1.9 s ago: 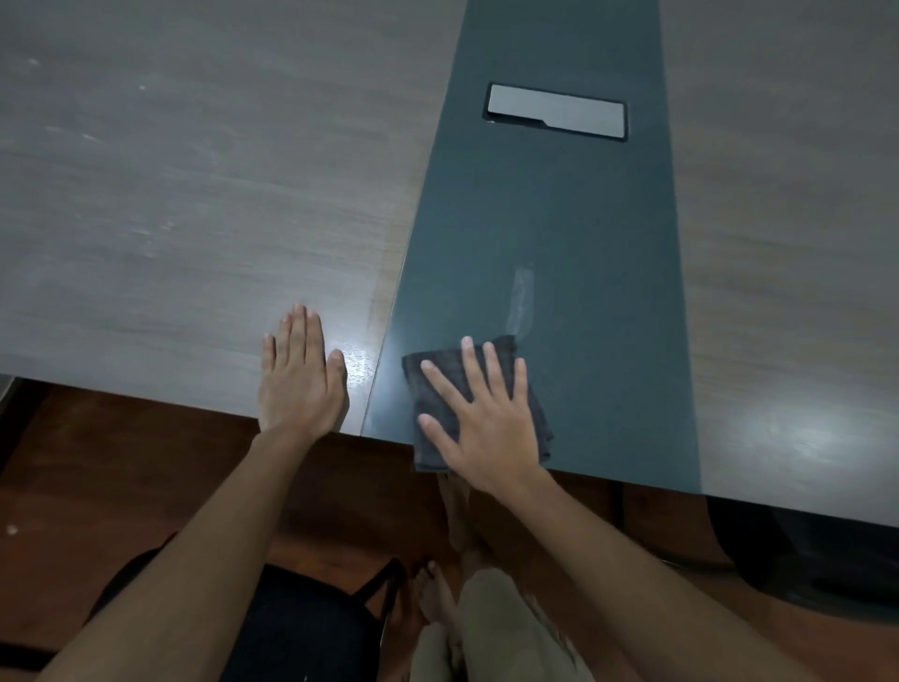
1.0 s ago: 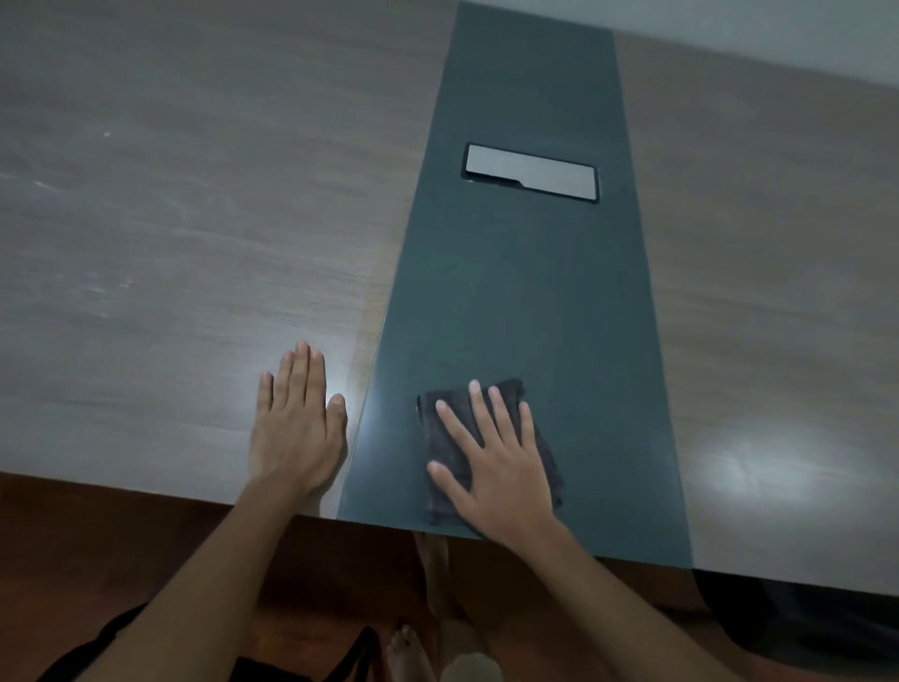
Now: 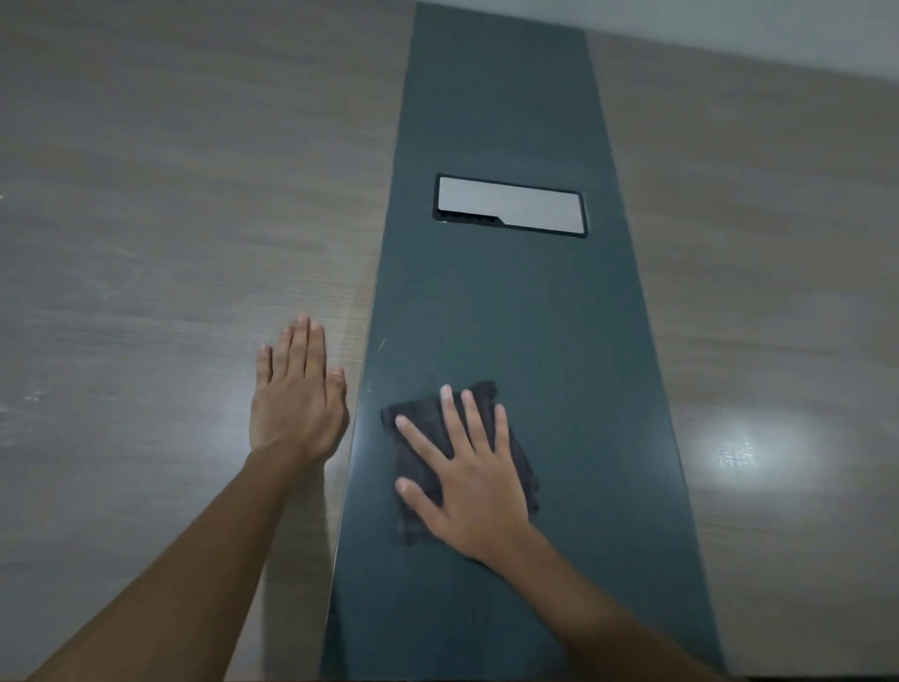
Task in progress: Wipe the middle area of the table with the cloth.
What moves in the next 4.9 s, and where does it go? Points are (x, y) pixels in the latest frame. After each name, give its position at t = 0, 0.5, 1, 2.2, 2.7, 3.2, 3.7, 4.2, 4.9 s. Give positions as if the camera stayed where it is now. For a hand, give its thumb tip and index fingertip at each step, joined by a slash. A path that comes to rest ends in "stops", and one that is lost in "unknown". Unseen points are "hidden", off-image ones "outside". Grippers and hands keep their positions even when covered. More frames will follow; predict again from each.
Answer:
dark gray cloth: (457, 458) (505, 332) (395, 490) (455, 623) (645, 507) (617, 341) (599, 275) (605, 268) (496, 256)
left hand: (330, 367)/(310, 325) (325, 366)/(308, 323) (267, 432)/(244, 385) (298, 457)/(272, 415) (371, 396)/(337, 358) (383, 279)/(353, 251) (394, 226)/(362, 200) stops
right hand: (414, 481)/(418, 421) (460, 328)/(475, 289) (336, 529)/(332, 464) (419, 647)/(414, 576) (595, 504)/(602, 450) (577, 331)/(590, 292) (562, 268)/(574, 246) (566, 264)/(581, 245) (470, 252)/(478, 229)

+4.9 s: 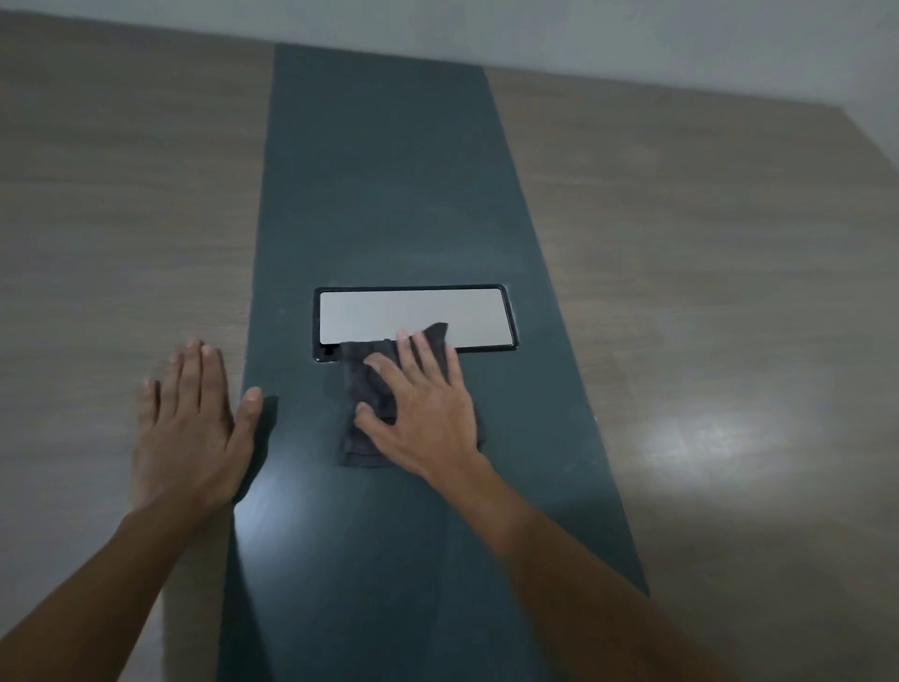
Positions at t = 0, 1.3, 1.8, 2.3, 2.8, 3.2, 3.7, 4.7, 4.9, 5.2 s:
dark gray cloth: (405, 398) (422, 393) (348, 405) (335, 334) (338, 347) (315, 307) (320, 304) (449, 313) (351, 319) (432, 311)
left hand: (249, 392)/(203, 347) (226, 366)/(192, 325) (223, 366)/(189, 325) (223, 364)/(189, 324) (218, 363)/(185, 323) (216, 363)/(185, 322) (223, 361)/(187, 322) (265, 325)/(225, 292) stops
right hand: (367, 405)/(377, 359) (390, 399)/(394, 362) (310, 413)/(319, 370) (299, 332)/(321, 298) (305, 336)/(328, 307) (269, 308)/(287, 264) (285, 309)/(297, 262) (405, 310)/(408, 280) (317, 317)/(319, 283) (401, 308)/(403, 273)

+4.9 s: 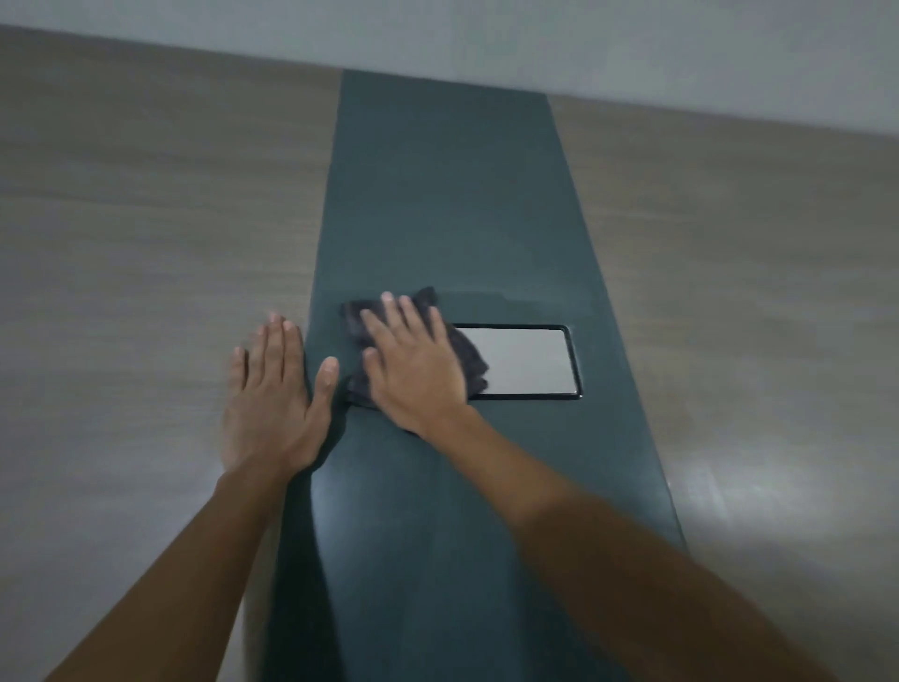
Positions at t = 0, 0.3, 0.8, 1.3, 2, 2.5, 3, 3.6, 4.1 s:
dark gray cloth: (409, 354) (494, 350) (610, 375) (608, 355) (638, 422) (636, 447) (587, 422) (616, 401) (434, 351)
left hand: (326, 363)/(285, 323) (328, 362)/(287, 325) (444, 362)/(379, 320) (446, 360)/(375, 322) (448, 362)/(376, 324) (447, 362)/(377, 326) (446, 365)/(377, 327) (332, 374)/(279, 331) (288, 369)/(252, 332)
right hand: (376, 352)/(379, 314) (463, 347)/(464, 308) (579, 361)/(576, 327) (587, 336)/(571, 314) (609, 412)/(589, 379) (603, 447)/(594, 403) (541, 415)/(555, 363) (565, 387)/(581, 341) (366, 343)/(408, 298)

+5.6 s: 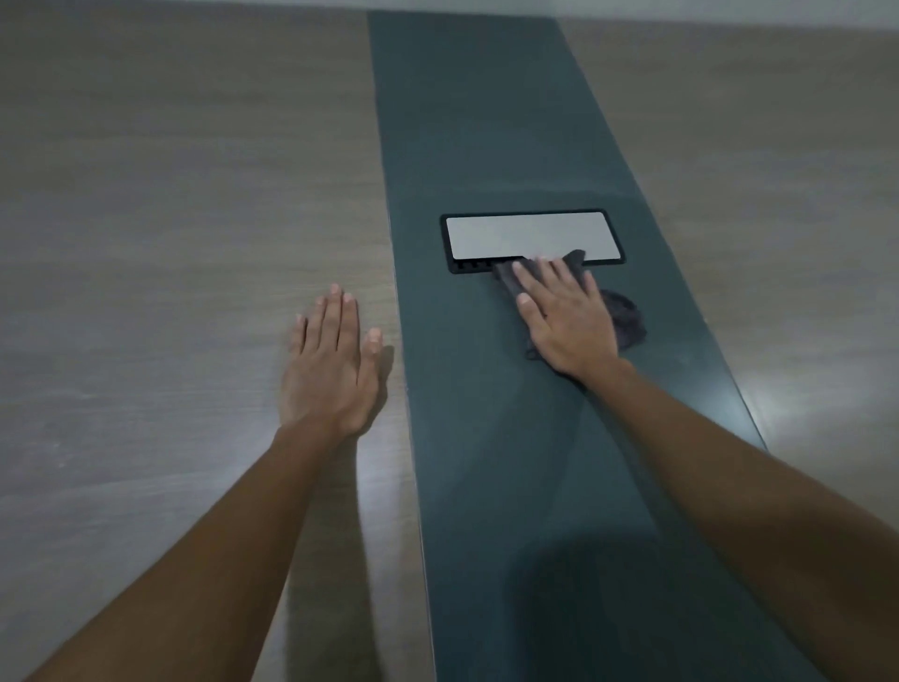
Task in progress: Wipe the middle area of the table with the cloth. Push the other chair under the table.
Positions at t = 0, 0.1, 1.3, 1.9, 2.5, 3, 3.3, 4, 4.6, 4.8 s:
dark gray cloth: (566, 305) (568, 304) (489, 591) (491, 648) outside outside outside stops
left hand: (369, 334)/(344, 295) (367, 334)/(342, 295) (361, 527)/(329, 461) outside/(297, 663) outside outside unknown
right hand: (524, 297)/(519, 266) (527, 295)/(527, 263) outside/(424, 623) outside outside outside unknown

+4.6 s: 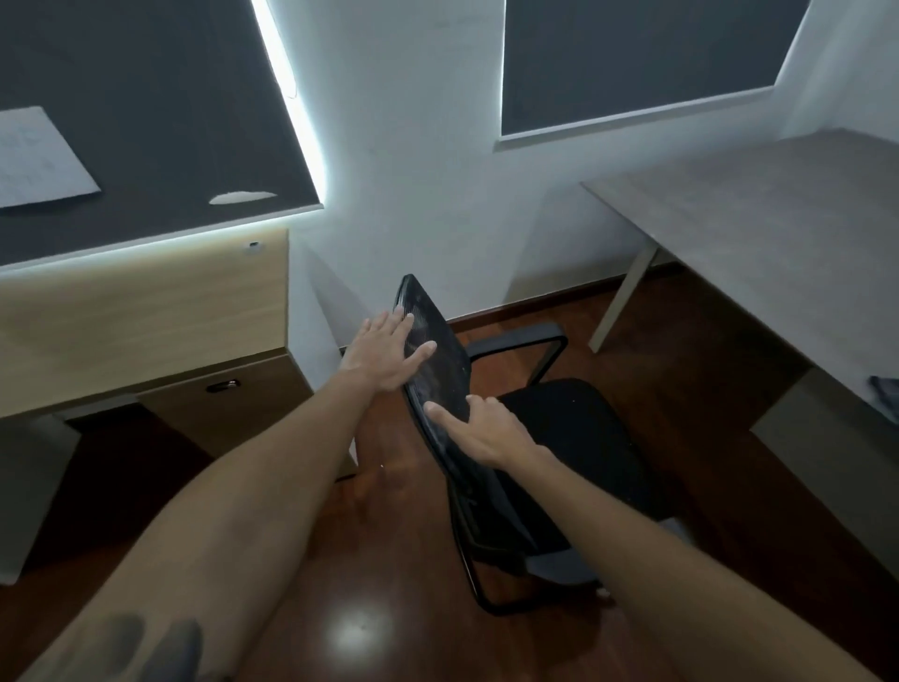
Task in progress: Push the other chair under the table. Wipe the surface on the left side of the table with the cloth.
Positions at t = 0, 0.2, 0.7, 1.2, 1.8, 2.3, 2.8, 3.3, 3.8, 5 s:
dark gray cloth: (886, 392) (886, 392) (886, 392) (886, 392) (886, 392) (886, 392) (886, 392) (886, 392) (886, 392) (890, 413)
black mesh-back armchair: (523, 450) (525, 454) (516, 441) (535, 430) (602, 405) (670, 382) (703, 352) (697, 338) (701, 340) (697, 398)
left hand: (431, 345)/(410, 314) (430, 346)/(417, 315) (436, 340)/(430, 311) (479, 326)/(469, 300) (595, 298)/(572, 279) (703, 275)/(669, 257) (763, 264)/(747, 245) (770, 255)/(763, 242) (789, 260)/(775, 260) (841, 330)/(843, 310)
right hand: (424, 404)/(471, 399) (379, 416)/(449, 408) (406, 442)/(441, 412) (453, 430)/(490, 385) (568, 384)/(604, 348) (676, 347)/(711, 325) (786, 258)/(787, 297) (796, 275)/(805, 306) (797, 288)/(807, 312) (874, 364)/outside

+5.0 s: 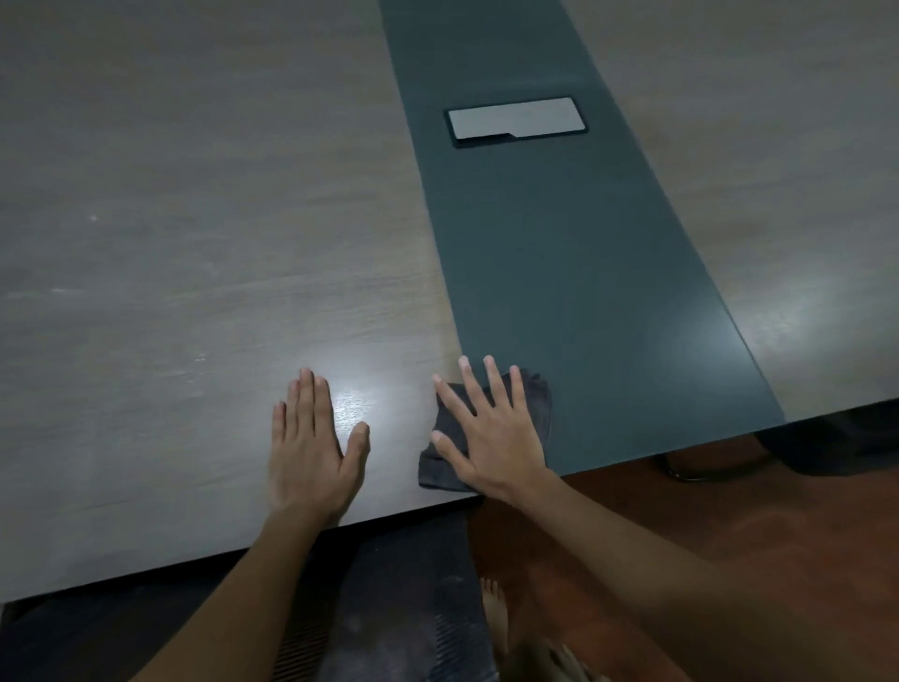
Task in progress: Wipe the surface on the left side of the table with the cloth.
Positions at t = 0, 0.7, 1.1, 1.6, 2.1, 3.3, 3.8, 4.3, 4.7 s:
dark gray cloth: (485, 430) (450, 434) (446, 427) (400, 222) (346, 120) (453, 417) (313, 460) (355, 440) (283, 462)
left hand: (357, 422)/(315, 379) (351, 418)/(311, 375) (320, 345)/(283, 310) (305, 246)/(269, 218) (296, 216)/(265, 194) (235, 394)/(199, 358) (195, 416)/(159, 382) (190, 417)/(152, 382) (184, 416)/(155, 380)
right hand: (431, 433)/(440, 378) (401, 459)/(413, 398) (398, 452)/(407, 388) (362, 235)/(375, 195) (315, 136)/(327, 107) (422, 459)/(411, 398) (302, 516)/(274, 458) (330, 490)/(306, 430) (249, 516)/(231, 450)

